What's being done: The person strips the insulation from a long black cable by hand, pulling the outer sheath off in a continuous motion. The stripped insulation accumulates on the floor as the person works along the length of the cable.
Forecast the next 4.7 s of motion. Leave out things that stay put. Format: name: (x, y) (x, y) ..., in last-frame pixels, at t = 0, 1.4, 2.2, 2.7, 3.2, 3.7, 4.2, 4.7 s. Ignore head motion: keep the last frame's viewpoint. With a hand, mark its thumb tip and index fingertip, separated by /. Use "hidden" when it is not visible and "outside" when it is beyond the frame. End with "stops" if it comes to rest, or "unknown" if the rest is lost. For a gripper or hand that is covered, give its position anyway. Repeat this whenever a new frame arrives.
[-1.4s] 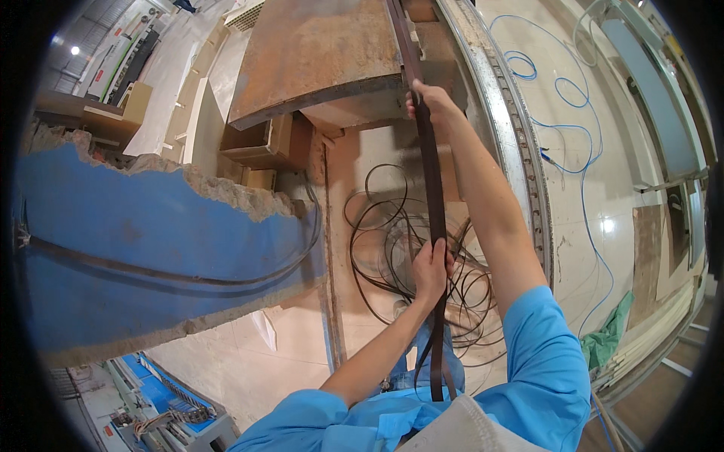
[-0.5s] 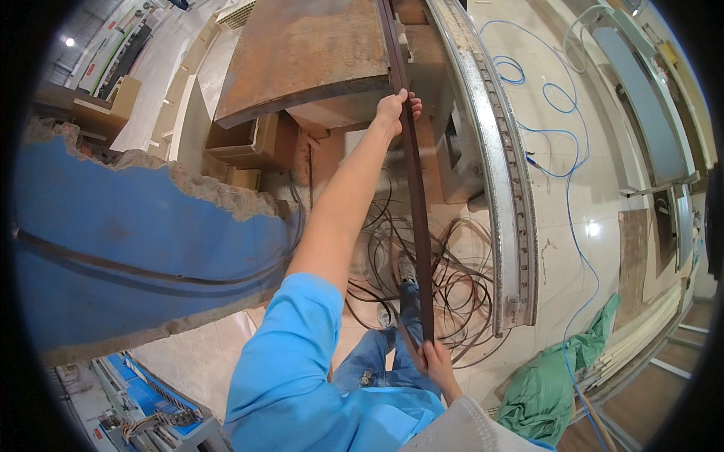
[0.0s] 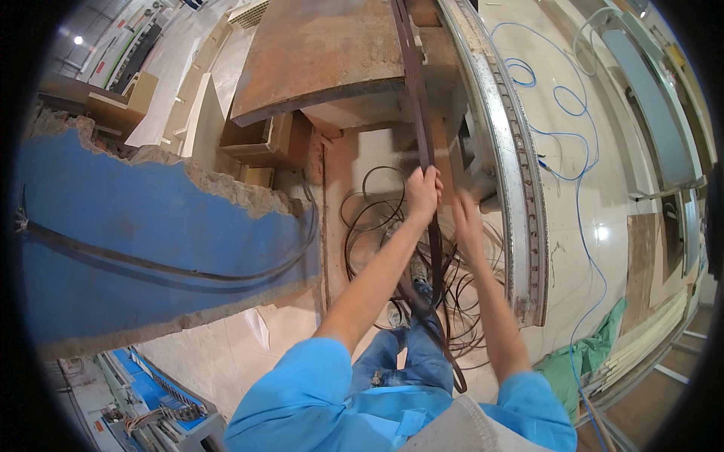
long dark flat cable sheath: (433, 220) (433, 230) (442, 233) (439, 234) (437, 241) (437, 230) (439, 226) (435, 242)
left hand: (433, 167)/(439, 177) (420, 123)/(428, 134) (444, 321)/(450, 328) (424, 133)/(438, 147) (430, 153)/(437, 164) (441, 314)/(448, 321) (419, 166)/(433, 179) (420, 113)/(426, 120)
right hand: (458, 206)/(457, 193) (446, 350)/(440, 356) (425, 119)/(421, 132) (441, 297)/(435, 309) (457, 339)/(458, 328) (419, 102)/(414, 114) (440, 252)/(434, 264) (447, 372)/(441, 382)

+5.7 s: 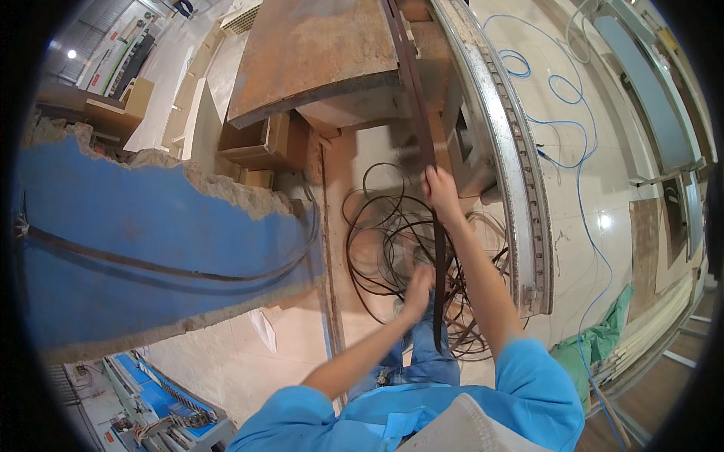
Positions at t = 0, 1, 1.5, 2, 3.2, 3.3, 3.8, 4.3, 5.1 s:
long dark flat cable sheath: (439, 237) (439, 236) (435, 222) (442, 223) (437, 233) (441, 247) (434, 231) (435, 203) (443, 223)
left hand: (427, 268)/(433, 278) (433, 188)/(440, 198) (448, 307)/(454, 312) (416, 102)/(432, 111) (440, 286)/(448, 296) (421, 237)/(430, 250) (416, 102)/(423, 110) (441, 252)/(450, 264) (422, 102)/(435, 113)
right hand: (430, 168)/(424, 182) (463, 183)/(457, 178) (419, 127)/(414, 138) (449, 317)/(443, 327) (425, 147)/(419, 160) (433, 184)/(427, 196) (446, 351)/(441, 360) (419, 99)/(415, 117) (448, 305)/(444, 316)

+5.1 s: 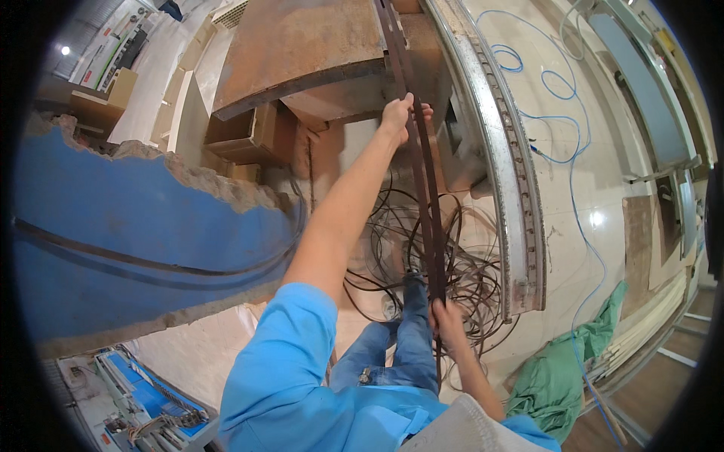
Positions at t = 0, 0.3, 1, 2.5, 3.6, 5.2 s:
long dark flat cable sheath: (430, 215) (421, 229) (423, 221) (427, 213) (426, 223) (420, 217)
left hand: (409, 91)/(422, 102) (407, 102)/(413, 111) (431, 303)/(437, 311) (434, 298)/(442, 306) (425, 197)/(432, 210) (425, 228)/(432, 239)
right hand: (436, 301)/(432, 312) (433, 359)/(429, 366) (399, 98)/(396, 110) (405, 100)/(401, 114) (447, 193)/(449, 185) (429, 147)/(424, 150)

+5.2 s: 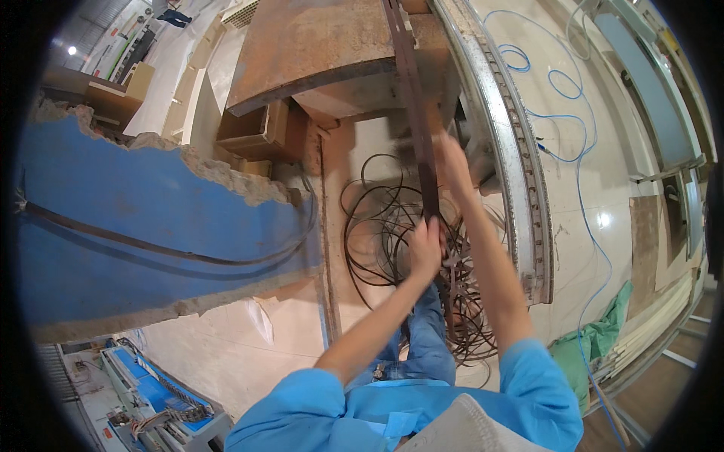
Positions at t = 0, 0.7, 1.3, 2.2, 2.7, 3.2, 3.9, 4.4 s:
long dark flat cable sheath: (431, 209) (433, 223) (430, 232) (436, 212) (439, 229) (432, 203) (439, 232) (426, 236)
left hand: (436, 220)/(442, 231) (416, 145)/(432, 156) (422, 146)/(429, 157) (413, 190)/(422, 203) (418, 94)/(424, 102) (438, 264)/(445, 278) (418, 104)/(437, 117) (420, 170)/(430, 184)
right hand: (439, 141)/(434, 145) (438, 260)/(432, 270) (445, 350)/(453, 335) (436, 212)/(431, 226) (441, 378)/(437, 381) (416, 96)/(409, 112) (443, 318)/(439, 332) (461, 279)/(463, 267)

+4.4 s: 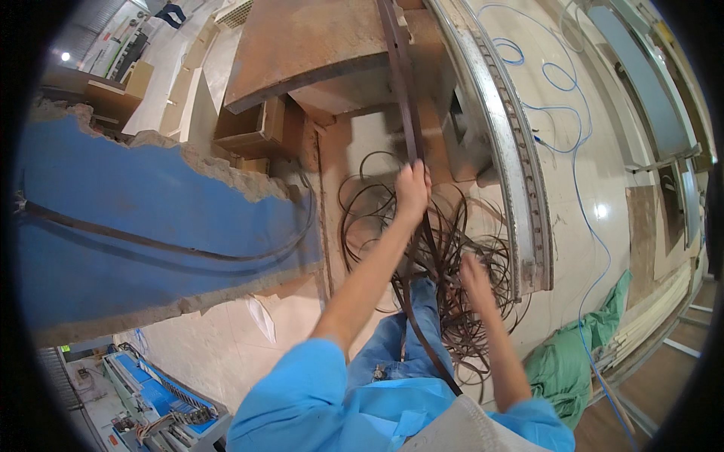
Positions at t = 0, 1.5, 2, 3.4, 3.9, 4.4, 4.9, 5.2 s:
long dark flat cable sheath: (427, 226) (429, 223) (437, 215) (433, 203) (438, 212) (431, 234) (432, 215) (439, 240)
left hand: (419, 161)/(428, 175) (421, 151)/(429, 162) (443, 307)/(452, 311) (443, 277)/(451, 286) (415, 169)/(432, 177) (414, 108)/(417, 116) (441, 292)/(446, 298) (440, 297)/(446, 305)
right hand: (462, 268)/(463, 256) (459, 288)/(461, 274) (410, 89)/(405, 101) (414, 88)/(407, 103) (444, 241)/(438, 256) (452, 376)/(447, 382) (418, 92)/(406, 108) (422, 141)/(416, 154)

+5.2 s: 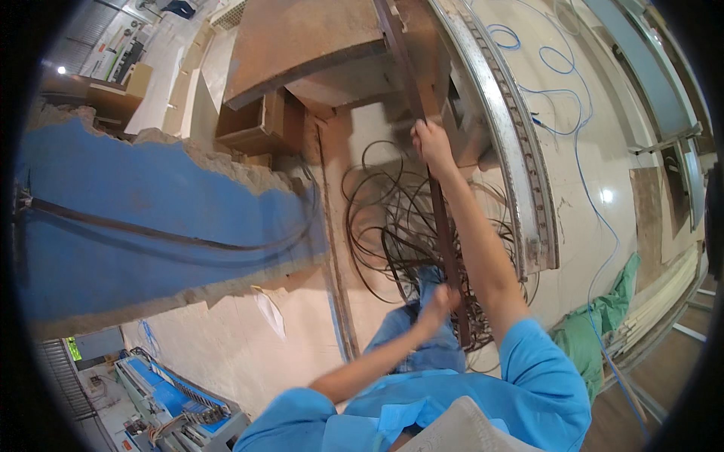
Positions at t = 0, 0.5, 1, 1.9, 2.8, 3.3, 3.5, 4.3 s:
long dark flat cable sheath: (441, 220) (446, 232) (430, 198) (445, 220) (442, 208) (442, 217) stops
left hand: (445, 279)/(452, 287) (408, 68)/(422, 78) (431, 192)/(437, 204) (413, 82)/(428, 92) (453, 309)/(462, 316) (407, 87)/(426, 96) (408, 93)/(418, 102) (453, 310)/(464, 317)
right hand: (418, 123)/(413, 136) (464, 359)/(458, 373) (454, 166)/(452, 157) (461, 348)/(455, 360) (405, 91)/(401, 102) (456, 336)/(450, 349) (460, 382)/(452, 393) (406, 92)/(404, 105)

